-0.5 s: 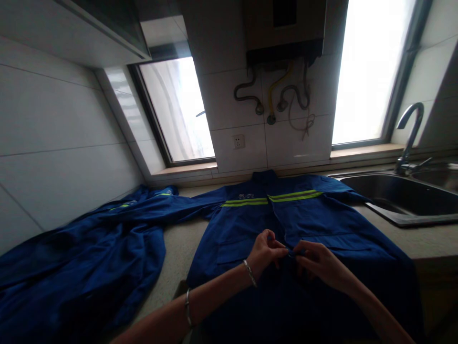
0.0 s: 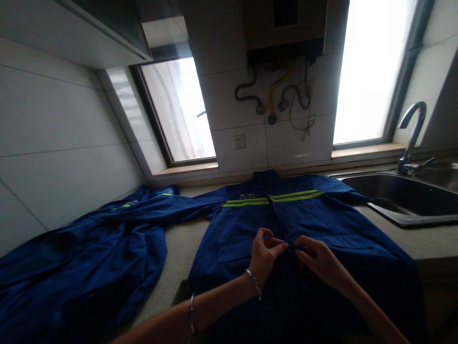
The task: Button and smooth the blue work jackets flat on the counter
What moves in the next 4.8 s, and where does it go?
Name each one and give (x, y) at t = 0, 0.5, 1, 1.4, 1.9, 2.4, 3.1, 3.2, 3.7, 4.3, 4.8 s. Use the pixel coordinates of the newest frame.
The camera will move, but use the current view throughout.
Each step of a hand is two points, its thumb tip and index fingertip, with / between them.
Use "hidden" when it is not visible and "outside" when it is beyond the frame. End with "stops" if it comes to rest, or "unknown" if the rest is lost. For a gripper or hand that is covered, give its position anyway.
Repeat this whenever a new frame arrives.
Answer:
left hand: (289, 245)/(273, 235) (294, 254)/(280, 243) (299, 266)/(290, 241) (301, 281)/(299, 255) (296, 272)/(288, 255) unknown
right hand: (295, 252)/(294, 253) (296, 261)/(292, 258) (297, 254)/(294, 260) (300, 270)/(299, 273) (305, 292)/(301, 276) (310, 315)/(303, 314) (306, 292)/(299, 283) (306, 292)/(300, 284) (307, 289)/(305, 281) (319, 292)/(313, 276) (305, 290)/(289, 277)

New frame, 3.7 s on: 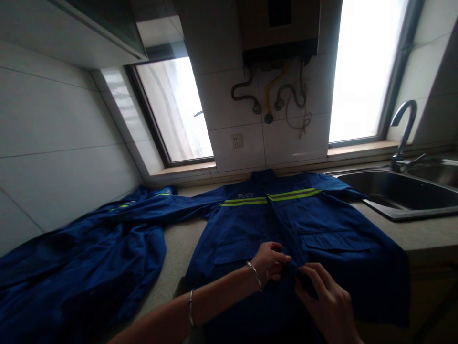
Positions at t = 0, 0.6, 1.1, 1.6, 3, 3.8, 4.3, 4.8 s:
blue work jacket with reflective stripes: (286, 244) (286, 244) (284, 245) (282, 245) (277, 232) (276, 231) (278, 235) (279, 241)
left hand: (293, 258)/(281, 247) (283, 247)/(285, 242) (269, 250)/(292, 236) (261, 231)/(269, 232) (248, 197)/(245, 192) (241, 196)/(243, 196) (251, 203)/(250, 204) outside/(307, 336)
right hand: (302, 280)/(300, 273) (313, 283)/(308, 268) (300, 281)/(285, 270) (297, 252)/(285, 245) (276, 193)/(279, 188) (294, 320)/(286, 283) (325, 282)/(323, 277) (331, 284)/(319, 265)

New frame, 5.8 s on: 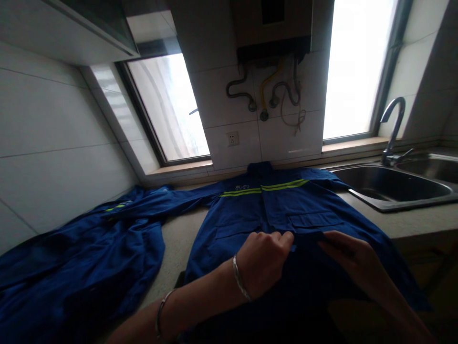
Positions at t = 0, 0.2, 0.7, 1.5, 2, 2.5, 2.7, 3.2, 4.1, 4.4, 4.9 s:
left hand: (277, 249)/(287, 246) (279, 257)/(282, 253) (281, 233)/(284, 228) (280, 249)/(280, 245) (283, 242)/(288, 236) (284, 241)/(286, 236) (281, 242)/(284, 226) (275, 244)/(283, 241) (287, 242)/(287, 246) (285, 258)/(285, 250) (284, 256)/(288, 248)

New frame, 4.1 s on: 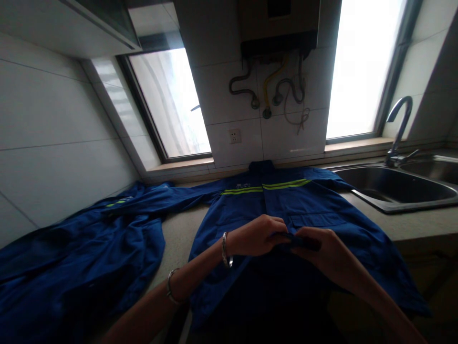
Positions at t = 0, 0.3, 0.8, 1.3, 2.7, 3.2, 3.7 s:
left hand: (290, 242)/(290, 246) (288, 258)/(288, 249) (287, 256)/(291, 248) (287, 256)/(288, 247) (292, 251)/(291, 255) (246, 208)/(244, 201) (235, 212)/(233, 204)

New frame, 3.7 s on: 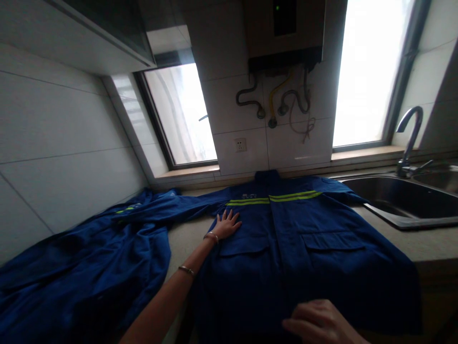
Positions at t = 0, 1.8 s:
blue work jacket with reflective stripes: (284, 248) (278, 238)
left hand: (241, 223)/(239, 214) (250, 203)/(248, 196)

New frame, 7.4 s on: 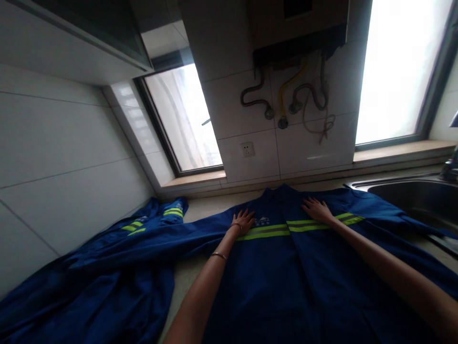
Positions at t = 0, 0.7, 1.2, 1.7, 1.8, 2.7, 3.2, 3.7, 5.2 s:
blue work jacket with reflective stripes: (298, 280) (298, 280) (297, 272) (293, 269) (294, 269) (298, 274) stops
left hand: (255, 220)/(254, 212) (289, 223)/(283, 214) (287, 222)/(283, 213) (283, 221)/(283, 215) (282, 219)/(281, 213) (266, 207)/(267, 205) (269, 206)/(270, 208) unknown
right hand: (304, 207)/(304, 201) (306, 206)/(305, 201) (305, 197)/(302, 193) (288, 189)/(286, 187) (290, 189)/(287, 186) (302, 213)/(300, 212) (307, 204)/(305, 204) (309, 203)/(307, 205) (313, 201)/(310, 203)

